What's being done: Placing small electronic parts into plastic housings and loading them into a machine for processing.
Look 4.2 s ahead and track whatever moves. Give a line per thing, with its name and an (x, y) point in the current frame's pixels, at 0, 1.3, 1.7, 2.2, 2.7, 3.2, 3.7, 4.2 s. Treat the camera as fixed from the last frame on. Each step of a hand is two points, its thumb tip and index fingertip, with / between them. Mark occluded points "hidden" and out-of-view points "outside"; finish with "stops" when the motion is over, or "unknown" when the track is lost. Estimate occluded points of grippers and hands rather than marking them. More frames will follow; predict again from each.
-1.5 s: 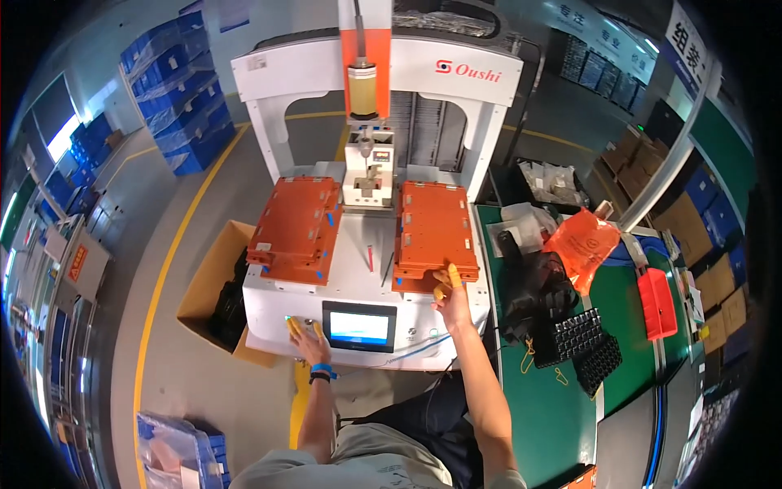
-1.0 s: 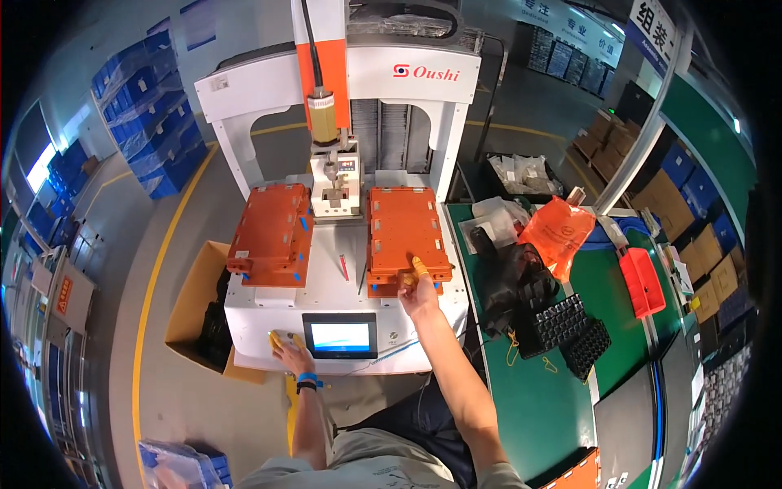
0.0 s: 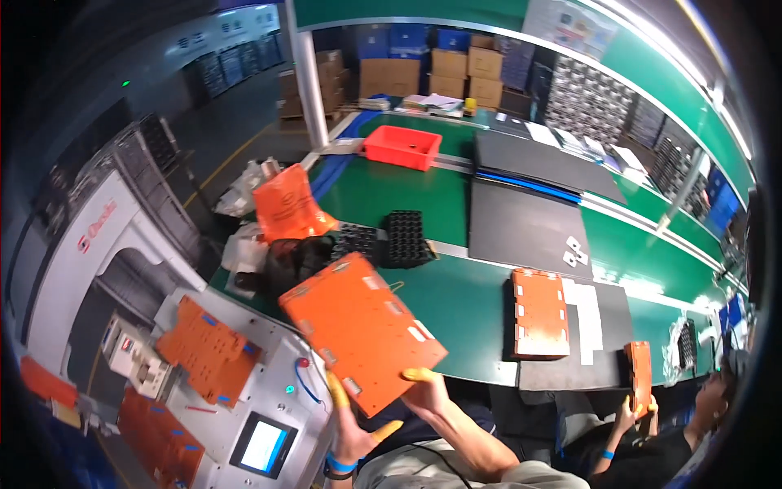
orange hinged fixture: (360, 330) (469, 306) stops
orange hinged fixture: (639, 377) (592, 390) (565, 404) (437, 364) (313, 376) (235, 398) (194, 343) (189, 336)
left hand: (396, 418)/(330, 374) (442, 352)/(427, 336) (435, 357)/(423, 339) (416, 386)/(398, 351) (257, 422)/(261, 401) (168, 434)/(184, 402) (211, 390)/(194, 391) (199, 378)/(187, 383)
right hand: (405, 371)/(396, 350) (564, 440)/(557, 420) (552, 432)/(556, 422) (458, 392)/(460, 373) (393, 354)/(379, 346) (290, 360)/(273, 356) (217, 346)/(213, 340) (207, 338)/(201, 339)

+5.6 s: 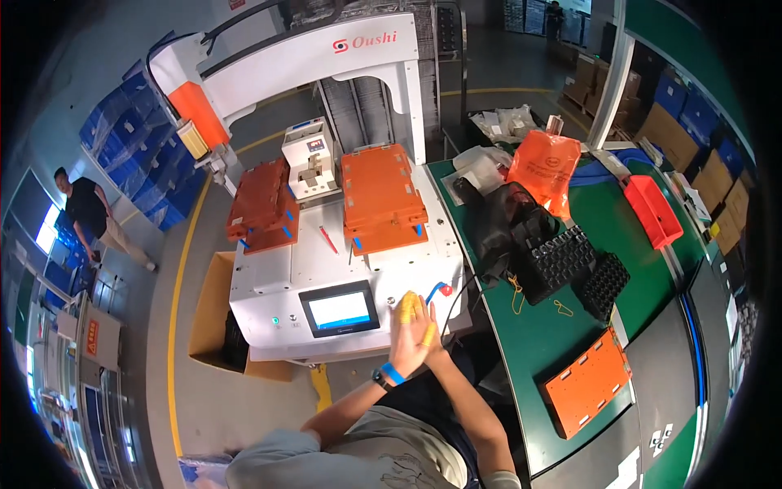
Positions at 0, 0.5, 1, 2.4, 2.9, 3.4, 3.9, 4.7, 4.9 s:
orange hinged fixture: (589, 383) (589, 383) (593, 386) (627, 365) stops
white square board with lens: hidden hidden hidden (606, 391) (605, 393) (653, 405) (662, 386) (670, 388) (670, 388)
white square board with lens: hidden hidden hidden (587, 406) (591, 413) (644, 410) (656, 383) (659, 400) (659, 400)
pair of white square boards with lenses: hidden hidden hidden (610, 363) (614, 365) (613, 350) (643, 364) (622, 412) (621, 394)
left hand: (434, 326)/(412, 298) (535, 374)/(548, 352) (540, 396)/(545, 377) (592, 354)/(584, 344) (588, 347)/(584, 343) (586, 331)/(588, 334) (607, 347)/(608, 357) (570, 410)/(559, 423) (575, 398)/(567, 409)
right hand: (406, 326)/(410, 301) (536, 396)/(546, 386) (575, 410)/(595, 396) (610, 397)/(607, 404) (609, 396)/(603, 402) (657, 402)/(653, 409) (656, 379)/(655, 382) (569, 428)/(579, 421) (582, 421)/(589, 411)

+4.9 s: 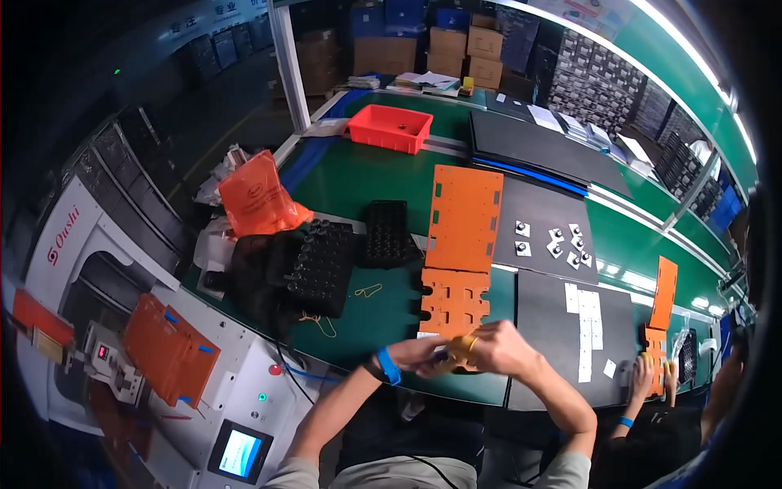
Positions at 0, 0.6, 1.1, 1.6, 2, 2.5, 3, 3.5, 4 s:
pair of white square boards with lenses: (441, 357) (503, 220) (498, 228) (512, 224) stops
white square board with lens: (477, 344) (477, 344) (477, 344) (470, 337) (486, 338) (553, 258) (522, 239) (539, 245) (539, 245)
white square board with lens: (428, 336) (424, 342) (429, 344) (437, 333) (451, 341) (454, 335) (440, 321) (483, 290) (573, 221)
left hand: (445, 339)/(450, 353) (416, 332)/(406, 335) (419, 330)/(411, 337) (422, 321)/(426, 320) (442, 320)/(437, 329) (440, 322)/(440, 328) (429, 318)/(436, 328) (440, 326)/(444, 348) (459, 334)/(468, 340)
right hand: (470, 351)/(464, 342) (503, 215)/(508, 218) (512, 220)/(515, 210) (462, 342)/(477, 348) (480, 329)/(491, 334) (543, 253)/(546, 255) (506, 248)/(510, 250) (487, 298)/(490, 298) (573, 218)/(569, 226)

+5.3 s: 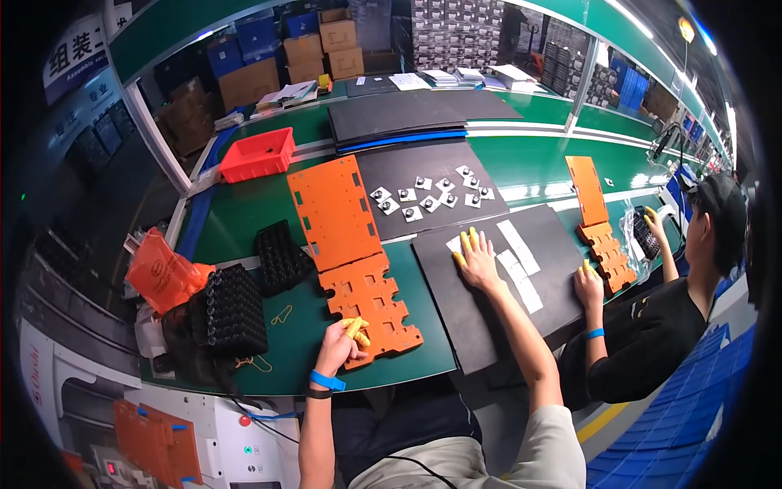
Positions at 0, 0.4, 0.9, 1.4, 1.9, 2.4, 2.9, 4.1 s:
bunch of white square boards: (463, 246) (445, 273) (450, 276) (367, 320) (379, 317) (377, 319) (386, 317) (401, 326)
left hand: (352, 340)/(365, 325) (360, 324)/(366, 325) (380, 313)/(392, 310) (361, 294)/(377, 288) (376, 286)/(396, 286) (381, 287)/(409, 294) (385, 289)/(408, 286) (404, 299)/(417, 293)
right hand: (456, 253)/(465, 232) (430, 289)/(439, 259) (434, 280)/(430, 277) (438, 295)/(438, 276) (410, 290)/(410, 274) (427, 288)/(428, 278) (437, 271)/(446, 253) (481, 268)/(509, 252)

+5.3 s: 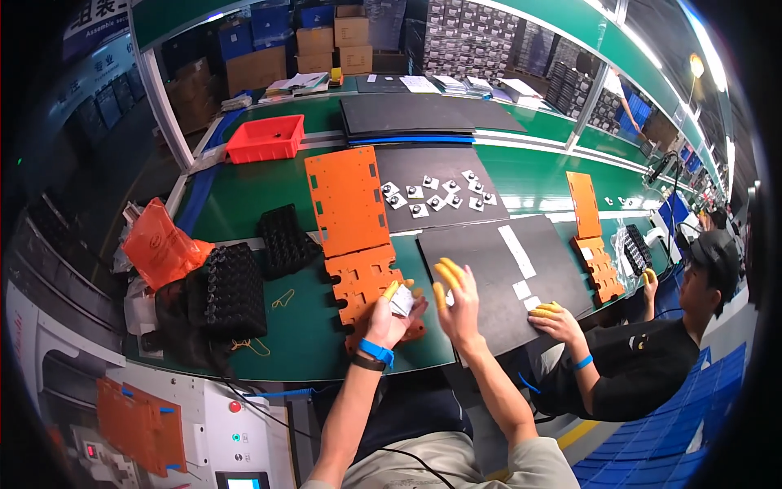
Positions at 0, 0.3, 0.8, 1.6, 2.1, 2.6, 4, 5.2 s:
bunch of white square boards: (402, 301) (382, 314) (359, 322) (352, 336) (361, 343) (352, 352) (313, 364) (288, 379)
left hand: (393, 281)/(408, 281) (374, 292)/(386, 288) (369, 317)/(377, 307) (343, 318)/(358, 320) (353, 324)/(368, 327) (344, 331)/(359, 335) (294, 352)/(308, 339) (299, 377)/(290, 347)
right hand: (434, 286)/(440, 266) (442, 312)/(447, 292) (433, 283)/(431, 276) (469, 370)/(461, 324) (479, 359)/(468, 326) (472, 342)/(481, 313) (325, 327)/(322, 313) (307, 360)/(301, 346)

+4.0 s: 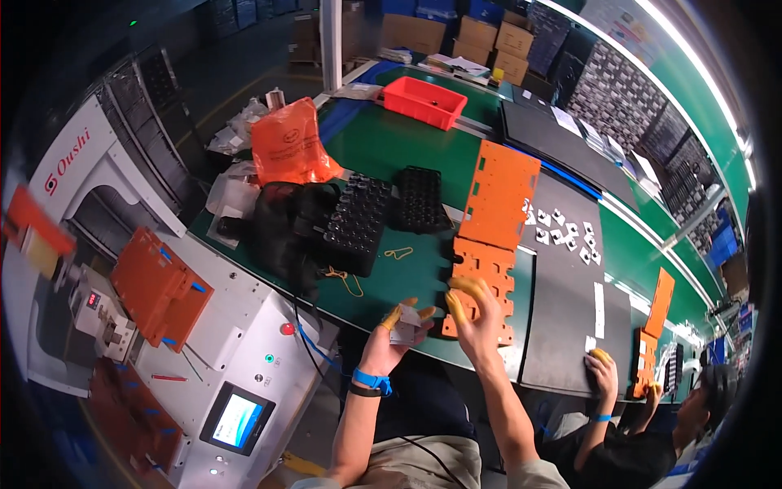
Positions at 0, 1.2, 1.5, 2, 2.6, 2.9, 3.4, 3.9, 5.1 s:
bunch of white square boards: (406, 325) (397, 330) (416, 342) (437, 345) (470, 342) (465, 338) (428, 322) (412, 322) (351, 310)
white square board: hidden (421, 317) (459, 333) (499, 348) (521, 331) (518, 303) (514, 270) (508, 271) (502, 269)
small black lens housing: hidden (425, 313) (451, 326) (473, 335) (497, 329) hidden hidden hidden hidden
left hand: (396, 305)/(413, 300) (414, 333)/(412, 299) (451, 346)/(436, 307) (469, 353)/(461, 313) (487, 345)/(490, 317) (479, 333)/(479, 307) (446, 312)/(441, 297) (407, 295)/(430, 299) (328, 301)/(356, 287)
right hand: (451, 297)/(455, 283) (428, 320)/(428, 304) (453, 338)/(456, 319) (471, 349)/(478, 325) (494, 339)/(495, 330) (506, 301)/(506, 301) (507, 270)/(511, 283) (513, 274)/(523, 282) (368, 186)/(371, 176)

